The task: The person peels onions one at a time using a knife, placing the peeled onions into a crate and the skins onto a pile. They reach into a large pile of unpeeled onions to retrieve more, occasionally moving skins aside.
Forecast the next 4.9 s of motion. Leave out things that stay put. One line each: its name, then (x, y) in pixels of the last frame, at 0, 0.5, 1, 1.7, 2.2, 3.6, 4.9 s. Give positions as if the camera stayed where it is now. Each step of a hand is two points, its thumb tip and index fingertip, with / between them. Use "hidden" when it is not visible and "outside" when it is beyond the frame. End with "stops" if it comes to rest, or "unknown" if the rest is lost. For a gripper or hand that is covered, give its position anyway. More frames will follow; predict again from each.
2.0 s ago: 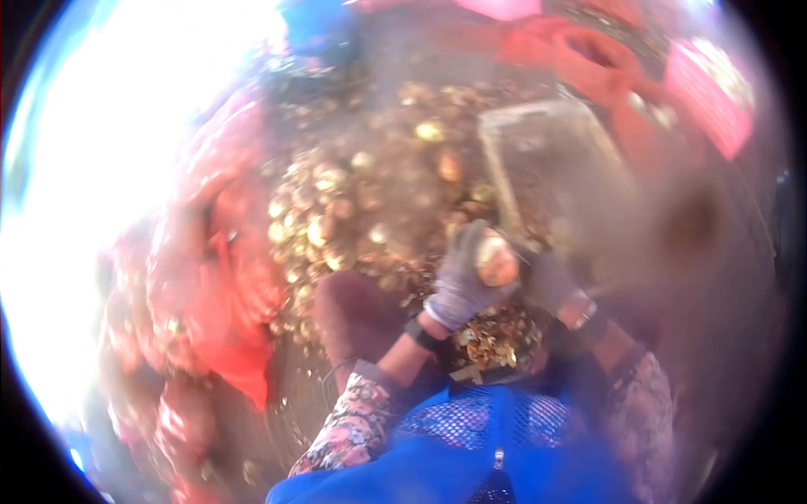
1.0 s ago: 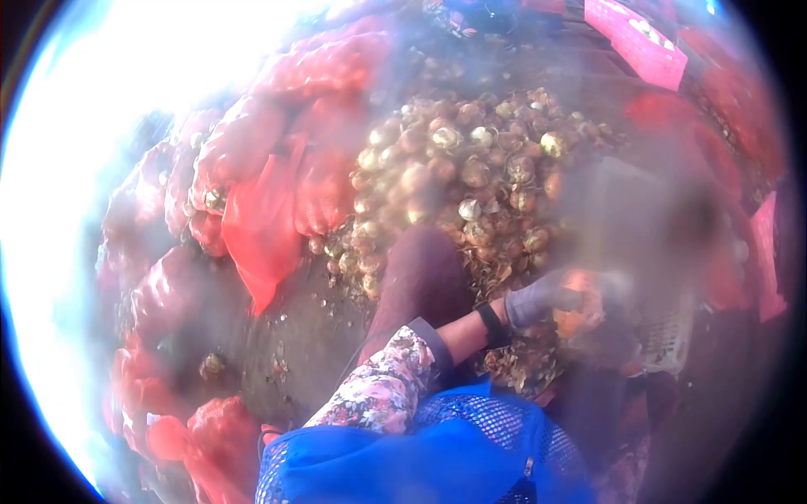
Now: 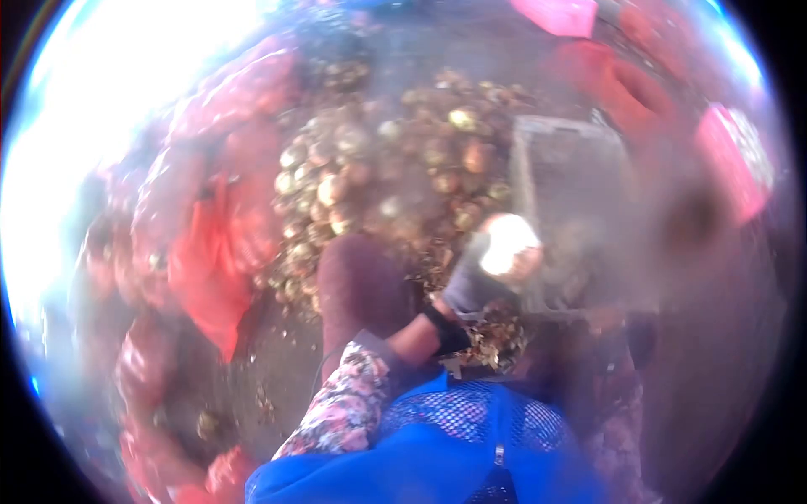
large onion: (511, 247) (535, 236) (511, 242) (531, 256) (524, 266) (525, 249) (524, 244)
curved peeling knife: (577, 243) (570, 238) (537, 263) (565, 257) (589, 251) (576, 244) (549, 258)
left hand: (480, 229)/(521, 229) (539, 254)/(533, 208) (533, 263)/(504, 207) (525, 252)/(542, 233) (512, 278)/(533, 248) (539, 273)/(525, 221) (535, 261)/(517, 225)
right hand: (580, 241)/(567, 220) (561, 248)/(541, 239) (531, 268)/(534, 240) (537, 251)/(541, 211) (567, 258)/(554, 240) (559, 258)/(556, 267) (527, 258)/(533, 228)

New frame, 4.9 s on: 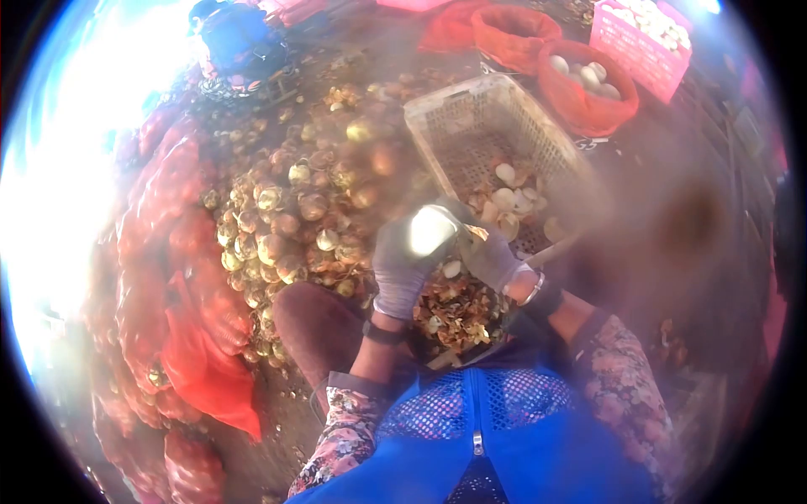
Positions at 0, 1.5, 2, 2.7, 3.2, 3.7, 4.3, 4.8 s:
large onion: (432, 231) (434, 231) (384, 221) (394, 224) (428, 238) (417, 230) (439, 242) (442, 236)
curved peeling knife: (469, 229) (470, 201) (501, 183) (445, 240) (480, 209) (463, 238) (489, 208) (479, 226)
left hand: (451, 241)/(417, 216) (440, 247)/(420, 216) (382, 233)/(391, 213) (406, 233)/(380, 214) (407, 244)/(430, 223) (400, 232)/(422, 218) (421, 237)/(431, 223) (442, 233)/(437, 213)
right hand: (449, 239)/(440, 210) (459, 211)/(442, 204) (485, 215)/(480, 205) (449, 245)/(434, 226) (465, 223)/(457, 209) (450, 240)/(446, 204) (462, 226)/(451, 191) (472, 230)/(460, 195)

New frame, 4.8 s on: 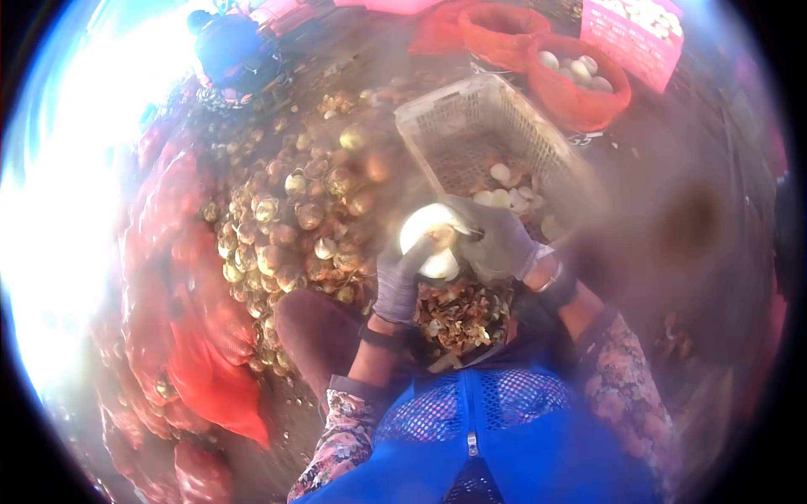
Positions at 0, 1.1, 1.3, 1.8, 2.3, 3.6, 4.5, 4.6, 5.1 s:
large onion: (431, 241) (472, 184) (526, 102) hidden hidden hidden hidden hidden hidden
small onion: hidden hidden hidden hidden hidden (396, 219) (425, 246) (433, 250) (443, 255)
curved peeling knife: (468, 228) (500, 229) (545, 162) (493, 176) (446, 189) (454, 231) (457, 237) stops
left hand: (429, 238)/(426, 217) (482, 195)/(452, 152) (436, 186)/(418, 162) (317, 227)/(317, 227) (406, 218)/(396, 203) (417, 230)/(394, 193) (428, 242)/(423, 221) (417, 240)/(437, 222) (420, 258)/(450, 226)
right hand: (460, 233)/(447, 199) (509, 187)/(477, 180) (532, 169)/(500, 158) (463, 199)/(447, 190) (436, 203)/(423, 203) (447, 241)/(428, 208) (444, 239)/(434, 218) (452, 239)/(440, 218) (456, 270)/(443, 266)

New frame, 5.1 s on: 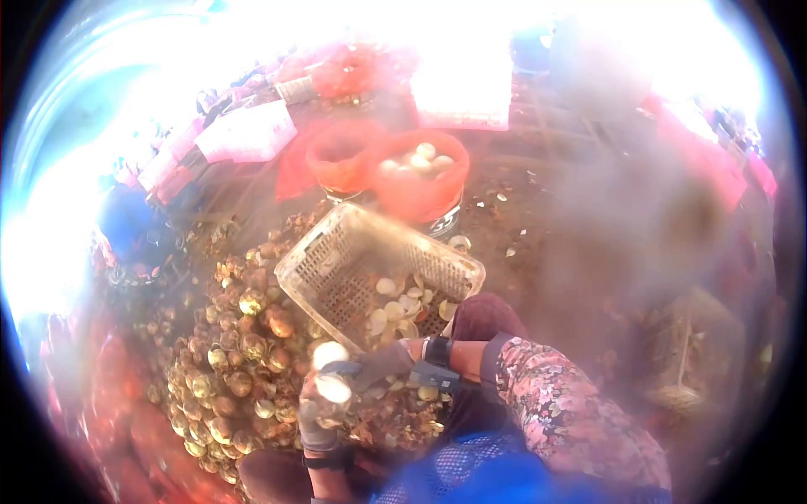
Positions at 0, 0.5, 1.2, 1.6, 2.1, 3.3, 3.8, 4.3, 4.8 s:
small onion: (328, 388) (322, 364) (298, 372) (305, 371) (317, 378) (329, 377) (316, 372) (337, 378) (312, 374)
curved peeling knife: (348, 369) (352, 318) (339, 328) (341, 356) (351, 367) hidden hidden (358, 335) (338, 351)
left hand: (305, 397)/(329, 364) (322, 367)/(323, 350) (295, 377)/(313, 351) (329, 370)/(295, 352) (341, 375)/(303, 364) (340, 382)/(331, 366) (329, 378)/(309, 363) (350, 380)/(322, 365) (327, 379)/(297, 362)
right hand: (354, 391)/(346, 392) (338, 354)/(330, 347) (337, 344)/(329, 350) (332, 366)/(318, 353) (347, 372)/(322, 351) (349, 373)/(330, 360) (343, 357)/(324, 324) (361, 363)/(354, 352) (334, 377)/(323, 365)

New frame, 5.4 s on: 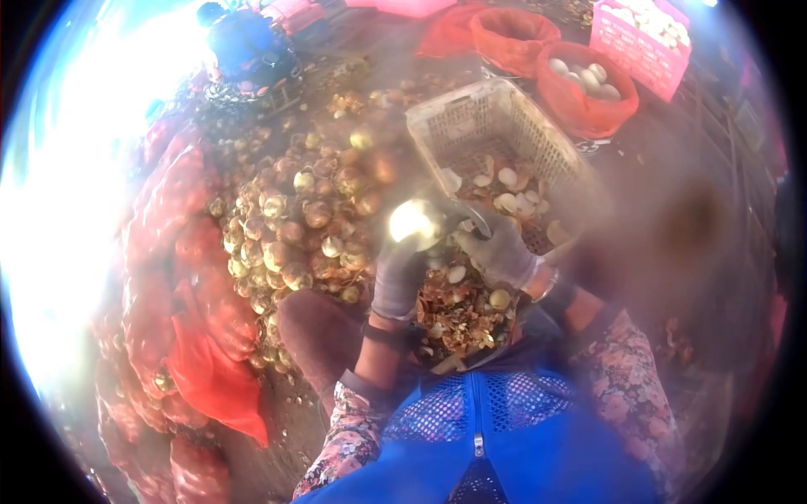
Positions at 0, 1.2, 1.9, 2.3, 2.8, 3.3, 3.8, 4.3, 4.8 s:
small onion: (416, 224) (429, 233) (444, 244) (439, 249) (474, 224) hidden hidden hidden hidden
large orange-brown onion: (276, 255) (276, 255) (276, 255) (276, 255) (276, 255) (276, 255) (269, 251) (261, 247) (411, 199)
curved peeling knife: (479, 222) hidden (501, 193) (467, 220) (498, 265) (487, 241) (477, 219) (466, 199) (449, 179)
left hand: (415, 235)/(426, 214) (443, 249)/(428, 222) (459, 266)/(440, 226) (454, 267)/(439, 227) (466, 266)/(433, 214) (426, 247)/(413, 228) (272, 225)/(261, 235) (280, 237)/(269, 238) (405, 193)/(413, 174)
right hand: (461, 235)/(444, 201) (471, 217)/(459, 190) (493, 214)/(483, 205) (469, 226)/(458, 204) (493, 201)/(475, 215) (480, 196)/(472, 215) (460, 215)/(447, 210) (460, 214)/(448, 224) (437, 209)/(434, 183)

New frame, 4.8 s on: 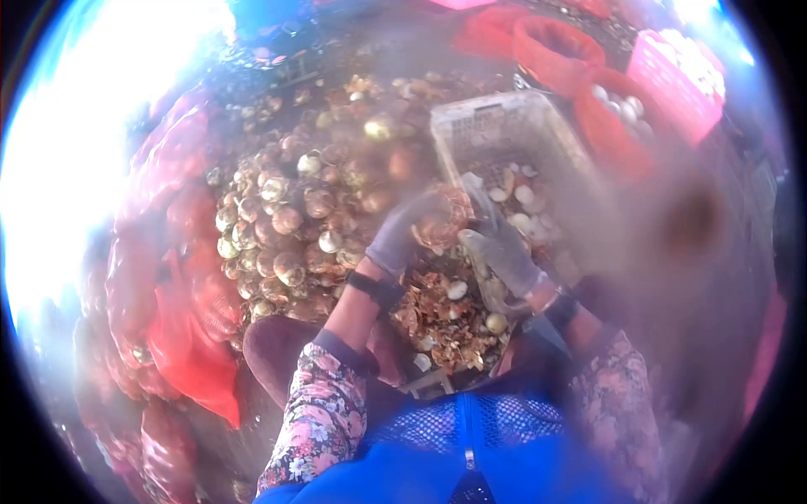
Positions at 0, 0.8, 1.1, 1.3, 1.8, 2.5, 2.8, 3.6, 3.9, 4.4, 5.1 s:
large orange-brown onion: (440, 218) (446, 272) (451, 292) (435, 285) (419, 278) (421, 279) (431, 282) (440, 288) (432, 293) (450, 275) (424, 276)
curved peeling knife: (480, 204) (485, 258) (487, 268) (542, 205) (468, 280) (466, 282) (465, 276) (457, 262) (454, 255) (526, 226) hidden
left hand: (433, 209)/(442, 190) (449, 293)/(452, 244) (454, 300)/(459, 260) (426, 291)/(450, 258) (415, 296)/(422, 243) (445, 309)/(422, 240) (435, 286)/(435, 248) (415, 283)/(446, 252) (399, 289)/(450, 253) (439, 274)/(457, 245) (398, 273)/(431, 242)
right hand: (464, 232)/(463, 204) (466, 285)/(468, 240) (466, 282)/(460, 252) (499, 236)/(496, 219) (459, 294)/(448, 264) (462, 287)/(452, 273) (466, 284)/(461, 275) (471, 272)/(469, 265) (464, 300)/(439, 267) (496, 257)/(484, 224) (536, 224)/(540, 196)

